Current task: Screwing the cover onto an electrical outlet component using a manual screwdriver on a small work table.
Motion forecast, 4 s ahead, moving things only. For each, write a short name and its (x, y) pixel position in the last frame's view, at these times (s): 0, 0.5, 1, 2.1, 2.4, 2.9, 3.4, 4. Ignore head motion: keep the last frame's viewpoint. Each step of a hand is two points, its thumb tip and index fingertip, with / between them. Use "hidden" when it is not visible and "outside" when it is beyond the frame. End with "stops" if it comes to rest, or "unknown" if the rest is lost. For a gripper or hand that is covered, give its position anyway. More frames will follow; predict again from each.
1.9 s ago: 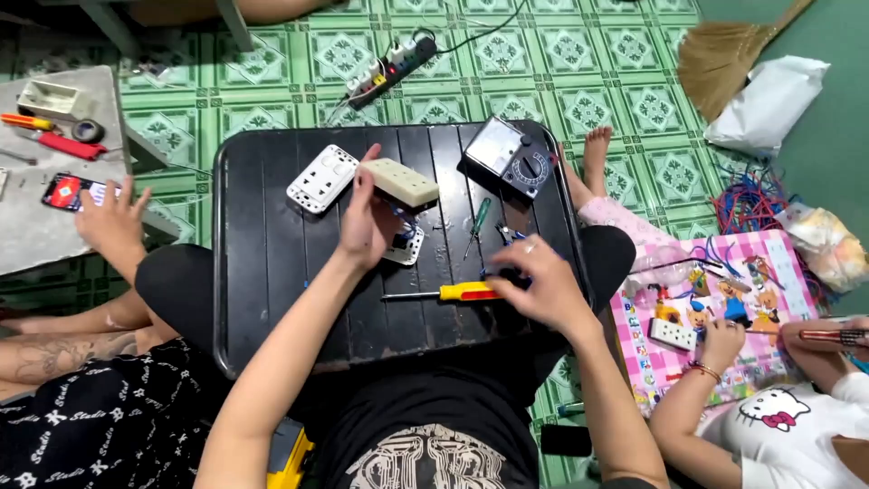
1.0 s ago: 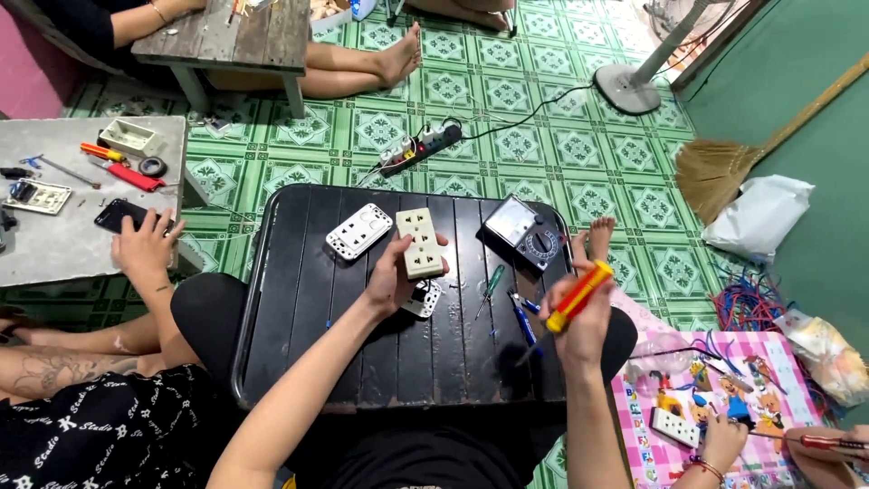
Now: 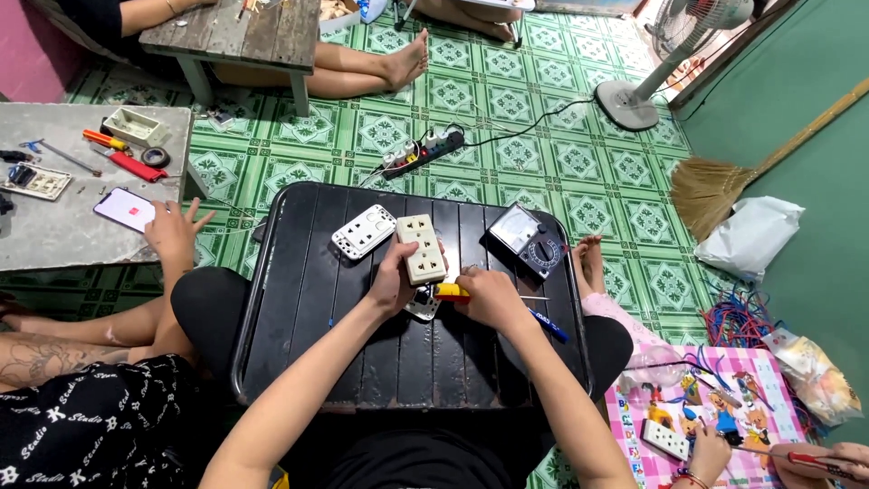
beige three-socket outlet box: (421, 250) (423, 262) (436, 277) (438, 280) (439, 281) (424, 263) stops
large yellow and red screwdriver: (468, 292) (508, 246) (502, 262) (489, 260) (483, 268) (562, 259) (546, 244) (535, 243)
left hand: (414, 246)/(421, 225) (429, 271)/(431, 234) (449, 287)/(449, 238) (455, 294)/(454, 240) (457, 295)/(453, 239) (436, 270)/(432, 225) (435, 268)/(429, 221) (442, 271)/(432, 222)
right hand: (457, 308)/(459, 287) (482, 252)/(481, 251) (471, 263)/(473, 259) (469, 256)/(473, 260) (468, 255)/(470, 256) (559, 249)/(538, 251) (584, 249)/(555, 232) (562, 244)/(544, 233)

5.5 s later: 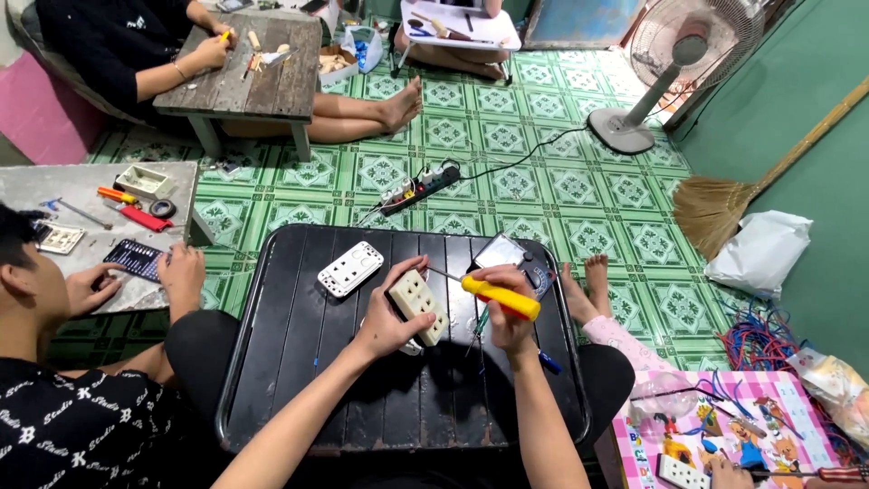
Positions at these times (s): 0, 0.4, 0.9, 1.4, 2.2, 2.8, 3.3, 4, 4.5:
beige three-socket outlet box: (417, 307) (414, 304) (407, 301) (402, 300) (420, 319) (425, 326) (418, 307) (430, 321) (438, 331)
large yellow and red screwdriver: (486, 291) (478, 294) (471, 276) (461, 280) (469, 337) (471, 336) (506, 342) (584, 344) (579, 337)
left hand: (436, 317)/(420, 258) (432, 313)/(416, 257) (428, 310)/(404, 260) (425, 311)/(401, 264) (440, 338)/(430, 283) (447, 345)/(439, 285) (432, 317)/(419, 265) (447, 344)/(436, 290) (458, 351)/(448, 300)
right hand: (490, 300)/(488, 281) (471, 301)/(473, 288) (468, 283)/(476, 268) (461, 301)/(468, 274) (447, 296)/(436, 263) (450, 298)/(437, 265) (474, 303)/(451, 272) (487, 326)/(440, 314) (497, 335)/(451, 324)

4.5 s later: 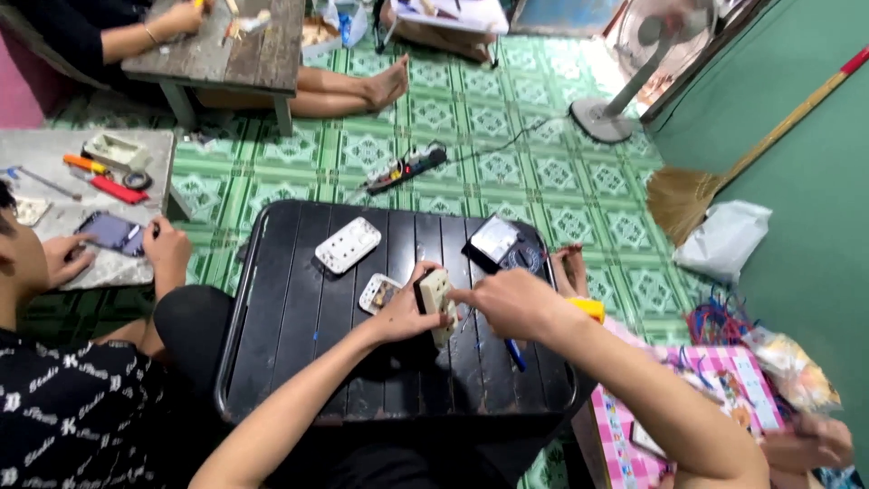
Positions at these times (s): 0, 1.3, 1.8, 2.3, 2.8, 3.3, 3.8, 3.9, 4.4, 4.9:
beige three-socket outlet box: (436, 304) (432, 300) (431, 297) stops
large yellow and red screwdriver: (573, 308) (528, 257) (525, 254) (519, 248) (516, 248) (508, 246) (503, 243) (508, 242) (494, 230) (492, 232)
left hand: (455, 324)/(445, 275) (450, 308)/(437, 270) (450, 300)/(435, 267) (451, 298)/(437, 266) (453, 303)/(441, 268) (451, 304)/(440, 264) stops
right hand: (496, 307)/(451, 297) (499, 294)/(465, 279) (492, 293)/(461, 279) (488, 288)/(454, 272) (489, 290)/(458, 278) (476, 283)/(457, 276) (478, 278)/(453, 271) stops

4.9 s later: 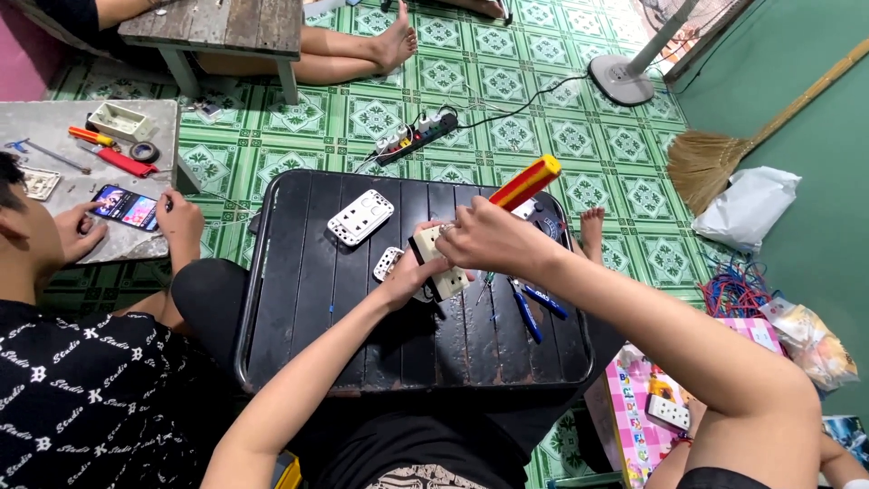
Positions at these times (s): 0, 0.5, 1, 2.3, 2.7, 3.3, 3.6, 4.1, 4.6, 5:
beige three-socket outlet box: (440, 262) (441, 262) (436, 257) (438, 260) (435, 254) (446, 267) (447, 267) (452, 274) (431, 248) (433, 244)
large yellow and red screwdriver: (509, 197) (527, 205) (541, 220) (544, 231) (537, 231) (555, 282) (553, 273) (562, 286) (533, 242) (503, 266)
left hand: (464, 270)/(453, 227) (468, 272)/(453, 230) (460, 267)/(438, 219) (460, 266)/(437, 217) (458, 264)/(433, 214) (467, 286)/(455, 234) (470, 288)/(457, 233) (463, 297)/(462, 241) (446, 252)/(429, 206) (439, 243)/(427, 202)
right hand: (490, 242)/(464, 238) (495, 249)/(469, 239) (493, 256)/(471, 244) (475, 251)/(463, 250) (467, 246)/(460, 245) (470, 273)/(471, 272) (477, 273)/(473, 271) (472, 282)/(474, 284) (550, 171)/(540, 172) (509, 196)/(498, 200)

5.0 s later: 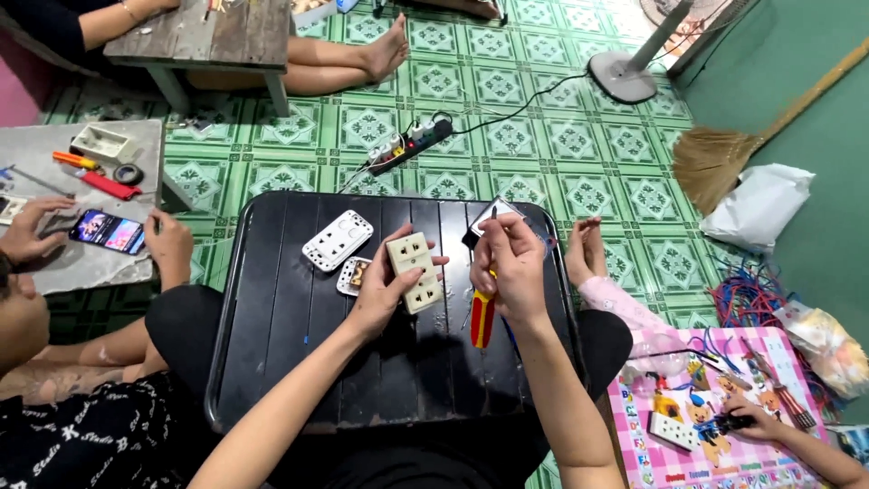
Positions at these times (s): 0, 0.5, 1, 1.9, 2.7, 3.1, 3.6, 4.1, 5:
large yellow and red screwdriver: (485, 299) (461, 305) (468, 284) (501, 293) (530, 255) (515, 259) (509, 259) (510, 257) (544, 238)
left hand: (419, 272)/(408, 226) (415, 267)/(407, 224) (410, 265)/(401, 224) (406, 263)/(402, 229) (420, 269)/(409, 231) (423, 275)/(416, 240) (423, 277)/(417, 241) (423, 277)/(416, 242) (403, 260)/(411, 233)
right hand: (489, 222)/(477, 227) (457, 271)/(451, 271) (458, 290)/(466, 266) (504, 273)/(482, 252) (513, 260)/(496, 248) (499, 264)/(505, 245) (494, 264)/(498, 243) (493, 262)/(498, 243) (538, 233)/(534, 219)

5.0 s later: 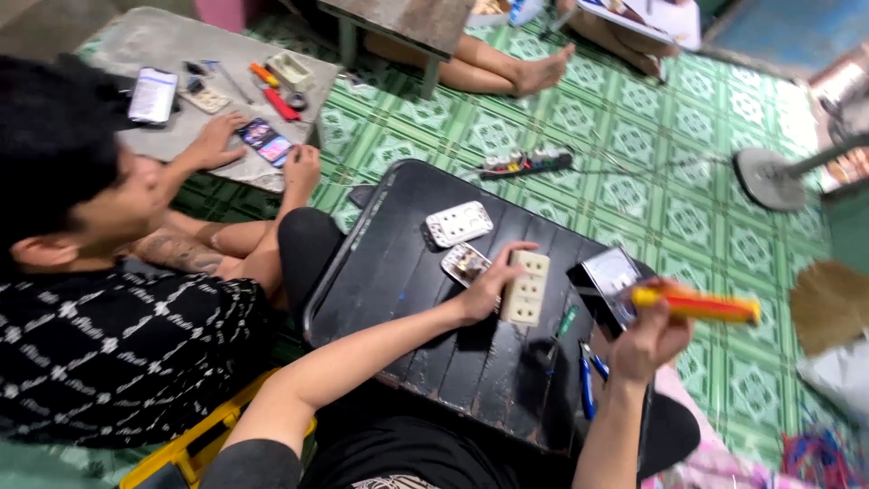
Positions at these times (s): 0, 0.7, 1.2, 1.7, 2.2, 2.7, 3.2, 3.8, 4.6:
beige three-socket outlet box: (524, 287) (525, 290) (532, 293) (536, 302) (511, 345) (485, 346) (511, 331) (507, 329) (500, 332)
large yellow and red screwdriver: (672, 303) (629, 290) (643, 299) (677, 319) (679, 412) (578, 351) (595, 340) (552, 356) (546, 351)
left hand: (522, 267)/(536, 246) (516, 268)/(535, 251) (531, 276)/(547, 261) (539, 300)/(545, 269) (489, 361)/(505, 326) (462, 358)/(481, 327) (495, 345)/(501, 306) (505, 349)/(494, 313) (501, 355)/(492, 315)
right hand: (669, 296)/(668, 281) (619, 284)/(721, 303) (652, 304)/(718, 316) (711, 327)/(777, 338) (697, 422)/(765, 442) (560, 353)/(560, 333) (572, 345)/(578, 320) (527, 341)/(521, 328) (540, 360)/(526, 338)

